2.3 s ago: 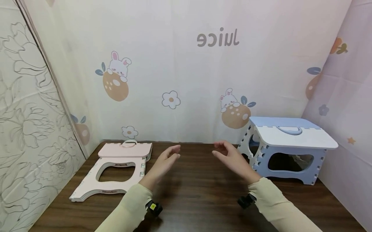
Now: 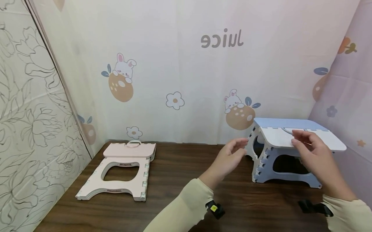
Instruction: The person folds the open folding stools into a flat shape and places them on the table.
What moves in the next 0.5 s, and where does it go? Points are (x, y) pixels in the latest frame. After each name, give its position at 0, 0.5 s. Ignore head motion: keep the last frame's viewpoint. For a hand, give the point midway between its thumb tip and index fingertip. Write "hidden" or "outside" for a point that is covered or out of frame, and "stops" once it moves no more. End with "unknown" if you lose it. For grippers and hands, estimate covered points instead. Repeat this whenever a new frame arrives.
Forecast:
left hand: (255, 145) (267, 146)
right hand: (301, 136) (314, 138)

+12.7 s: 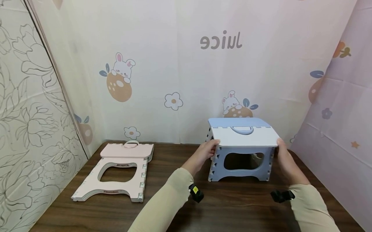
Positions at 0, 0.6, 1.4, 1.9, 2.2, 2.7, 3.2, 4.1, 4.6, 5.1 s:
blue and white folding stool: (242, 148) (237, 148) (229, 148) (225, 148) (223, 147) (220, 147) (216, 147) (210, 148) (207, 148) (204, 148)
left hand: (225, 142) (219, 142) (211, 141) (207, 141) (205, 142) (201, 142) (197, 142) (191, 142) (187, 143) (184, 143)
right hand: (284, 137) (279, 137) (269, 136) (265, 136) (263, 136) (257, 136) (253, 137) unknown

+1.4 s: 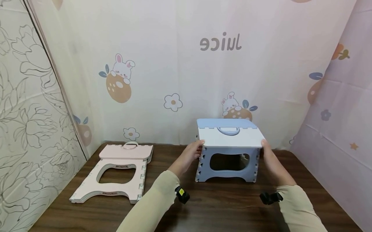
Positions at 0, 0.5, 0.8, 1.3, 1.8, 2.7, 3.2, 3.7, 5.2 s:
blue and white folding stool: (228, 149) (225, 149) (223, 149) (219, 148) (215, 148) (210, 149) (207, 149) (203, 149) (200, 149)
left hand: (210, 143) (206, 143) (205, 143) (201, 143) (197, 143) (191, 144) (187, 144) (183, 144) (178, 142)
right hand: (268, 137) (265, 137) (262, 137) (257, 137) (252, 138) unknown

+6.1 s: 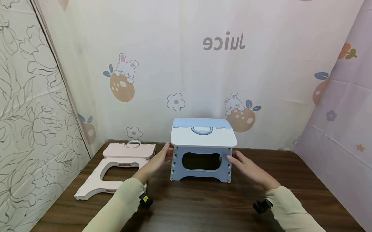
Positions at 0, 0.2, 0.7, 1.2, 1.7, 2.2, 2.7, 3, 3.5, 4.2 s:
left hand: (177, 147) (177, 148) (182, 156) (183, 161) stops
right hand: (236, 154) (234, 158) (233, 162) (232, 164) stops

